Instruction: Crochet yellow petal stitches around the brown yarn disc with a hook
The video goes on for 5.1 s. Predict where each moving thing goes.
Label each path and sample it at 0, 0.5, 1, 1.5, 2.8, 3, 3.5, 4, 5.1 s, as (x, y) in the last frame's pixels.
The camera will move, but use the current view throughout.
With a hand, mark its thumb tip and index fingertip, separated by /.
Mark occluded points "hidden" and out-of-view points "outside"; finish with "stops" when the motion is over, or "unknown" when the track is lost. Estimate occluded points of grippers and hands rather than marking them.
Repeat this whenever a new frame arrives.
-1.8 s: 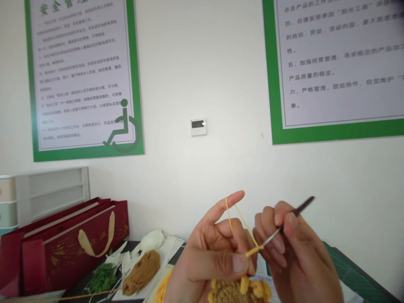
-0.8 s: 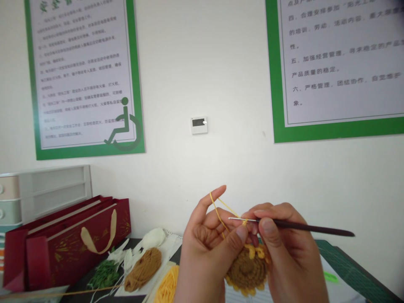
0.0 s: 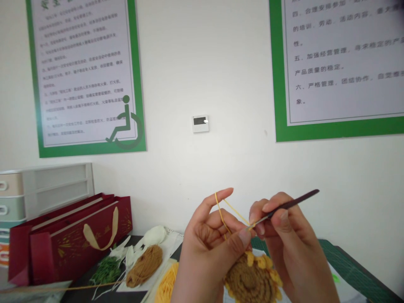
dark-handled crochet hook: (284, 208) (323, 216) (325, 245) (294, 260) (294, 256) (298, 218) (286, 217) (291, 210) (291, 258)
brown crocheted disc with yellow petals: (251, 279) (250, 280) (250, 279) (244, 265) (244, 273) (245, 284) (244, 273) (244, 267) (242, 261)
left hand: (257, 227)/(230, 191) (258, 229)/(234, 193) (258, 231)/(235, 194) (256, 228)/(229, 192) (255, 243)/(243, 198) (250, 252)/(241, 198) (254, 228)/(236, 197) (250, 224)/(233, 198) (249, 226)/(231, 198)
right hand: (277, 208)/(266, 214) (293, 221)/(282, 222) (288, 236)/(280, 232) (256, 240)/(258, 240) (272, 242)/(267, 241) (287, 219)/(277, 226) (265, 216)/(258, 217) (280, 211)/(270, 215) (253, 240)/(256, 240)

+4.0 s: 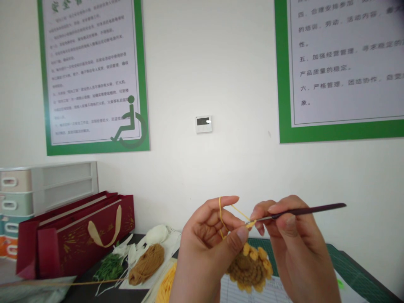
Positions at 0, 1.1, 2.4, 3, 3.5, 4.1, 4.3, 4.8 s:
dark-handled crochet hook: (297, 212) (296, 260) (288, 256) (286, 219) (283, 215) (315, 219) (321, 251) (268, 267)
brown crocheted disc with yellow petals: (249, 268) (247, 262) (245, 252) (239, 287) (248, 263) (243, 263) (243, 262) (237, 245)
left hand: (255, 225)/(237, 199) (254, 227)/(235, 199) (253, 223)/(238, 201) (257, 258)/(246, 221) (259, 230)/(244, 210) (251, 228)/(240, 209) (250, 227)/(239, 208) (251, 222)/(236, 200)
right hand: (285, 213)/(275, 217) (258, 241)/(261, 241) (254, 230)/(252, 234) (284, 213)/(273, 230) (265, 216)/(258, 216) (279, 219)/(271, 220) (270, 236)/(264, 234) (251, 235)/(248, 241)

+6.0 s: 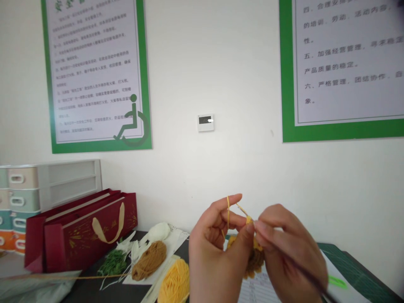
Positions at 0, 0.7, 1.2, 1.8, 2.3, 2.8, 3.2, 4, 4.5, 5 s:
dark-handled crochet hook: (287, 255) (276, 212) (294, 210) (330, 231) (328, 223) (328, 230) (332, 254) (329, 229) (274, 208) (292, 227)
brown crocheted disc with yellow petals: (251, 255) (248, 265) (249, 251) (247, 254) (249, 253) (250, 254) (248, 250) (239, 238) (257, 262) (244, 243)
left hand: (254, 222)/(240, 199) (265, 236)/(251, 209) (260, 228)/(246, 205) (257, 226)/(244, 205) (261, 227)/(247, 205) (259, 228)/(245, 206) (257, 225)/(243, 204) (253, 219)/(235, 191) (256, 218)/(243, 195) (253, 222)/(237, 198)
right hand: (260, 229)/(257, 236) (273, 210)/(267, 230) (280, 212)/(271, 213) (290, 226)/(281, 227) (294, 220)/(285, 218) (295, 227)/(286, 227) (281, 240)/(274, 236) (286, 219)/(277, 220) (266, 205)/(260, 227) (265, 223)/(260, 225)

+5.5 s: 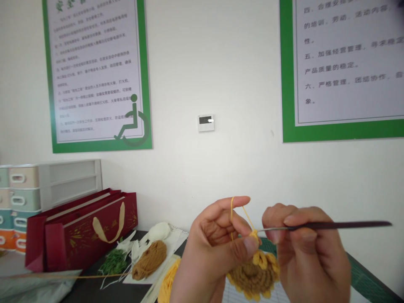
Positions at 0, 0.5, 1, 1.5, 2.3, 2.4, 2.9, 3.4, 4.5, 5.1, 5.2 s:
dark-handled crochet hook: (322, 226) (290, 217) (305, 212) (328, 252) (326, 261) (317, 267) (277, 264) (292, 211) (275, 211) (313, 237) (314, 223)
brown crocheted disc with yellow petals: (252, 272) (252, 252) (250, 244) (247, 244) (249, 249) (248, 249) (239, 232) (242, 231) (259, 249) (252, 255) (253, 257)
left hand: (269, 243)/(248, 201) (262, 228)/(248, 203) (258, 225)/(245, 204) (254, 222)/(243, 202) (254, 223)/(242, 202) (253, 223)/(242, 202) (257, 221)/(240, 195) (254, 219)/(242, 196) (257, 220)/(245, 199) (271, 237)/(250, 196) (269, 242)/(250, 196)
right hand: (298, 223)/(286, 227) (271, 218)/(264, 219) (287, 214)/(278, 215) (283, 237)/(274, 234) (282, 242)/(273, 239) (278, 243)/(267, 242) (260, 229)/(256, 239) (287, 206)/(276, 219) (265, 207)/(262, 226) (276, 230)/(272, 231) (288, 220)/(281, 224)

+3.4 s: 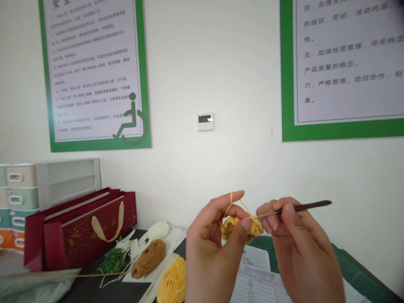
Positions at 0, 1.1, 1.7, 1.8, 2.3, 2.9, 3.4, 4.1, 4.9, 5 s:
dark-handled crochet hook: (290, 210) (274, 210) (312, 235) (313, 221) (282, 216) (291, 206) (307, 211) (319, 265) (326, 230) (304, 211)
brown crocheted disc with yellow petals: (240, 229) (257, 247) (250, 253) (251, 255) (238, 238) (238, 237) (238, 242) (236, 244) (232, 232) (232, 233)
left hand: (252, 217)/(241, 194) (256, 219)/(244, 197) (269, 235)/(249, 195) (268, 240)/(249, 195) (262, 226)/(249, 203) (254, 225)/(243, 203) (248, 223)/(239, 203) (249, 226)/(239, 201) (254, 217)/(231, 184) (255, 219)/(234, 186)
right hand: (285, 204)/(275, 217) (264, 206)/(260, 225) (274, 228)/(270, 229) (287, 218)/(279, 222) (261, 216)/(257, 218) (276, 209)/(268, 212) (279, 217)/(272, 216) (267, 237)/(256, 238) (279, 223)/(273, 220) (281, 212)/(272, 216)

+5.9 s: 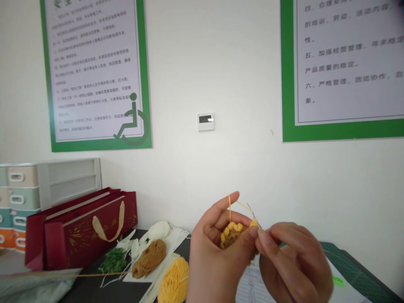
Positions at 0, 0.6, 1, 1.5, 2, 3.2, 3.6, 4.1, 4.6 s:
dark-handled crochet hook: (278, 257) (273, 210) (291, 211) (304, 207) (328, 227) (307, 211) (265, 208) (279, 217) (277, 259)
brown crocheted disc with yellow petals: (235, 240) (238, 244) (234, 235) (238, 243) (238, 243) (237, 239) (234, 233) (231, 231) (238, 244)
left hand: (263, 227)/(239, 195) (266, 238)/(250, 205) (257, 228)/(244, 199) (256, 228)/(242, 199) (254, 227)/(241, 199) (258, 225)/(237, 187) (262, 225)/(238, 189) (256, 217)/(233, 185) (262, 228)/(245, 195)
right hand: (260, 231)/(253, 241) (271, 207)/(265, 227) (272, 214)/(263, 215) (283, 212)/(276, 214) (283, 225)/(273, 224) (287, 211)/(276, 220) (261, 204)/(255, 222) (264, 208)/(264, 226) (261, 239)/(266, 244)

